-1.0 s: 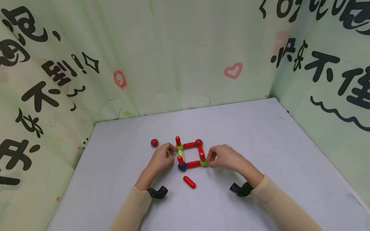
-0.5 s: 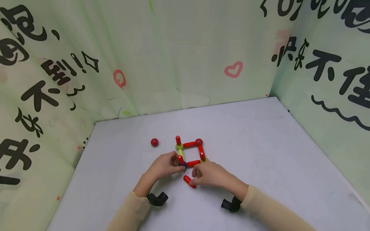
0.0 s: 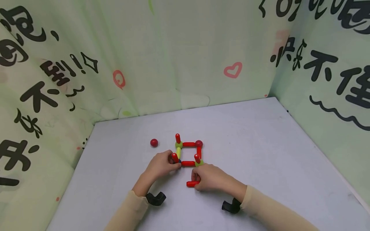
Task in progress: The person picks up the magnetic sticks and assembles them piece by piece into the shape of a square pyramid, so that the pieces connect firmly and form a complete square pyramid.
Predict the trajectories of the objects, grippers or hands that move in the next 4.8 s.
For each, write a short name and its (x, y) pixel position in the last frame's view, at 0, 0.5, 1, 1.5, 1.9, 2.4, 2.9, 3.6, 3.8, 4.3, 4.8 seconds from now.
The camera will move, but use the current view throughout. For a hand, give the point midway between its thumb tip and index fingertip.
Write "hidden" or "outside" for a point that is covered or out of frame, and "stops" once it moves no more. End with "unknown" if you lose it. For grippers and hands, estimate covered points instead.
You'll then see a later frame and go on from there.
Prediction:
red magnetic stick: (193, 184) (204, 168) (199, 160) (198, 161) (198, 160) (195, 158) stops
left hand: (183, 163) (177, 158) (178, 153) (175, 154) (177, 165) (185, 164) (189, 161) (189, 155) (182, 143) (188, 143) (190, 149)
right hand: (200, 184) (212, 170) (206, 160) (205, 160) (202, 161) (199, 161) (201, 159) (203, 156) (206, 144) (201, 142) (198, 148)

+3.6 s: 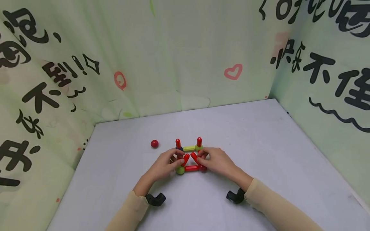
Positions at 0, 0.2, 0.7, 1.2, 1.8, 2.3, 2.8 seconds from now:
red magnetic ball: (154, 144) (154, 144) (154, 144) (154, 144) (156, 145) (157, 145) (168, 143)
left hand: (189, 156) (183, 144) (188, 144) (190, 150) (169, 140) (165, 144) (176, 142)
right hand: (203, 157) (207, 145) (201, 143) (198, 149) stops

